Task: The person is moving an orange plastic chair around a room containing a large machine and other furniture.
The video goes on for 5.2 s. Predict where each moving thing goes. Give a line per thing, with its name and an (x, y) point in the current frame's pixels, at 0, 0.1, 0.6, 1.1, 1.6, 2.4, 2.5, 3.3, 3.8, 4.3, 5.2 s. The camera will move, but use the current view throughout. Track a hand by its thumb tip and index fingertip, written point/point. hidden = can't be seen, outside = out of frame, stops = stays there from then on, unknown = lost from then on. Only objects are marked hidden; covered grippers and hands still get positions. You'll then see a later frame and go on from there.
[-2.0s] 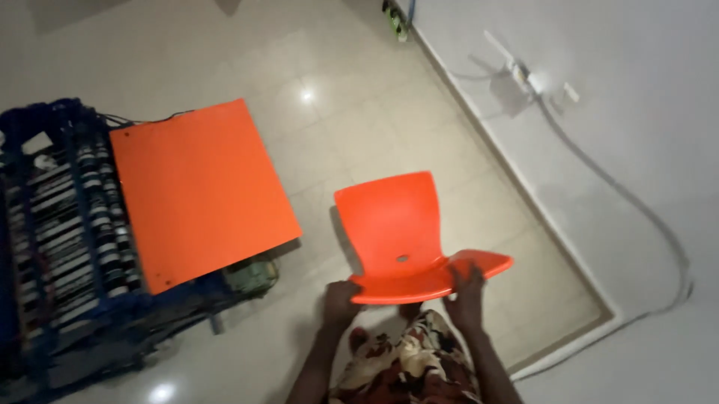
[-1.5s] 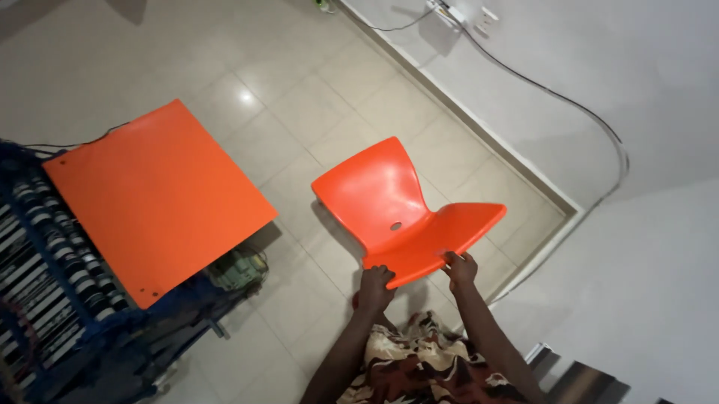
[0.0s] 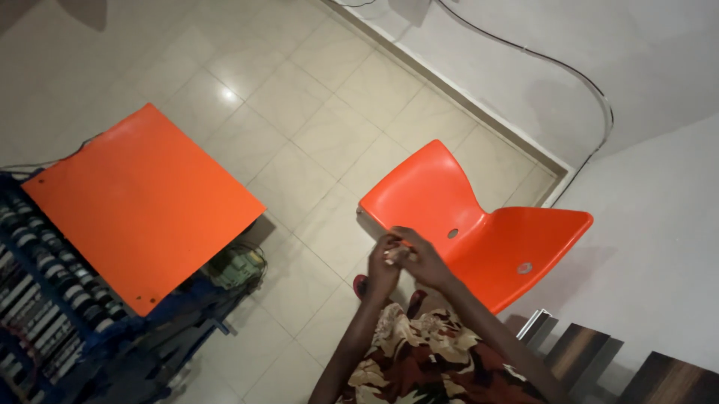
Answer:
left hand: (406, 256)/(403, 237) (397, 253)/(389, 241) (331, 252)/(318, 235) (301, 230)/(292, 212) (278, 137)/(273, 116) (206, 30)/(210, 20) (185, 13)/(187, 5) outside outside outside outside
right hand: (393, 255)/(393, 230) (376, 267)/(375, 236) (324, 279)/(318, 245) (282, 261)/(272, 236) (263, 150)/(255, 140) (191, 46)/(193, 42) (160, 22)/(163, 19) outside outside outside outside

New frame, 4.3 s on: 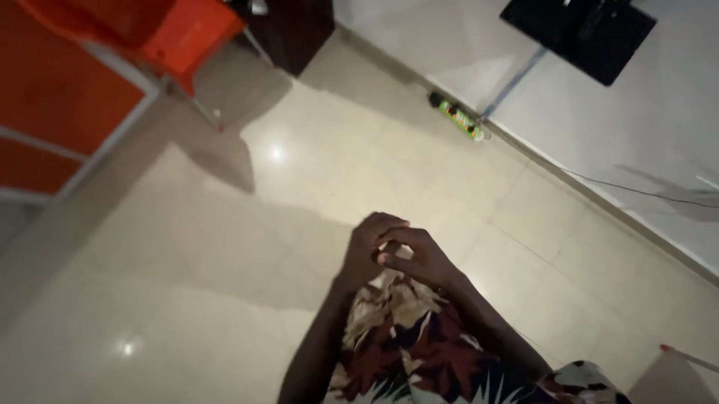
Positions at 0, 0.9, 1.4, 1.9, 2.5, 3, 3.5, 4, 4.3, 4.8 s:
orange plastic chair: (163, 31) (163, 31) (163, 31) (163, 31) (163, 31) (163, 31) (151, 33) (141, 25) (110, 19) (95, 13)
left hand: (402, 238)/(406, 222) (239, 95)/(242, 96) (168, 57)/(189, 54) (91, 69)/(126, 69) (18, 83)/(34, 92) (11, 8)/outside (69, 51)/(82, 32) (61, 16)/(77, 19) outside outside
right hand: (380, 255)/(375, 243) (197, 86)/(202, 65) (135, 36)/(168, 27) (43, 41)/(87, 31) outside/(34, 63) (11, 14)/(64, 21) (60, 59)/(97, 61) (94, 31)/(113, 37) outside outside

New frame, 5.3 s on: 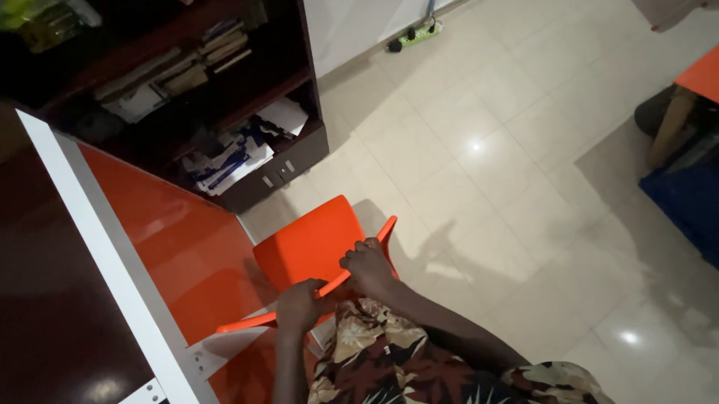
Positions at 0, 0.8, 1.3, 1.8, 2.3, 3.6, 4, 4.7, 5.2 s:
orange plastic chair: (311, 256) (321, 283) (420, 317) (492, 353) outside outside outside outside outside
left hand: (330, 299)/(323, 284) (343, 321)/(339, 308) (437, 371)/(440, 357) outside/(495, 400) outside outside outside outside outside
right hand: (351, 280)/(344, 267) (361, 300)/(358, 293) (465, 345)/(462, 333) (553, 387)/(554, 378) outside outside outside outside outside

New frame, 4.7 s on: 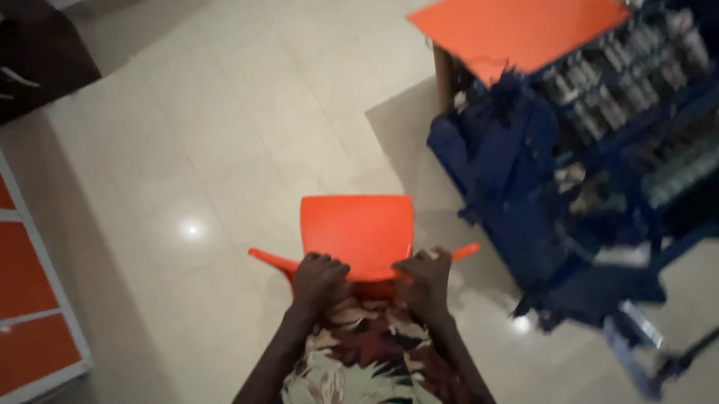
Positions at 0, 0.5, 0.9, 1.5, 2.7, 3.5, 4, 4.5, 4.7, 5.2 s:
orange plastic chair: (359, 242) (394, 233) (434, 267) (469, 300) (470, 301) (483, 316) (487, 320) stops
left hand: (351, 284)/(342, 276) (414, 279)/(410, 270) (472, 335)/(459, 332) (517, 363)/(503, 360) (526, 377)/(520, 365) outside/(568, 400) outside outside outside outside
right hand: (390, 272)/(397, 267) (457, 267)/(459, 256) (502, 320)/(504, 313) (547, 359)/(551, 349) (564, 356)/(559, 348) (566, 395)/(565, 378) outside outside outside outside

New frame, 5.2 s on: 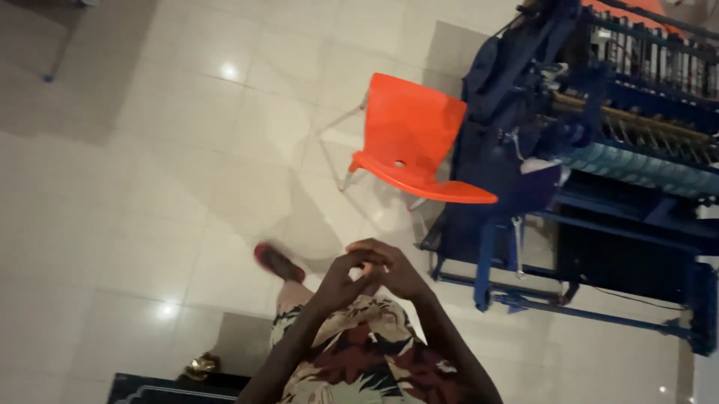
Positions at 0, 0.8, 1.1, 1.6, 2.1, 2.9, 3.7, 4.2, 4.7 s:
left hand: (375, 272)/(384, 261) (170, 257)/(174, 232) (12, 289)/outside outside outside outside outside outside outside
right hand: (367, 268)/(354, 249) (102, 269)/(94, 233) outside outside outside outside outside outside outside

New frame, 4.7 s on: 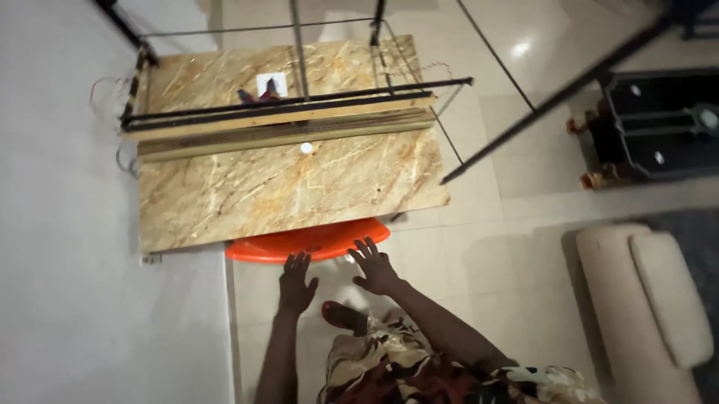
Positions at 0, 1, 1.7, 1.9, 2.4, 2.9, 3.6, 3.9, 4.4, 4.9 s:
orange plastic chair: (308, 242) (317, 293) (310, 292) (313, 293) (315, 283) (318, 280) (314, 271) (312, 279) (320, 334) (368, 401)
left hand: (317, 279)/(308, 254) (290, 330)/(269, 317) (245, 324)/(254, 315) (251, 327)/(249, 323) (247, 312)/(248, 311) (251, 305)/(259, 299) (281, 292)/(283, 284) (282, 298)/(280, 286) (272, 367)/(280, 357) outside
right hand: (355, 282)/(349, 249) (380, 304)/(403, 286) (375, 305)/(379, 302) (371, 309)/(382, 304) (378, 298)/(386, 293) (377, 290)/(378, 288) (366, 280)/(364, 274) (369, 285)/(369, 277) (387, 349)/(387, 340) outside

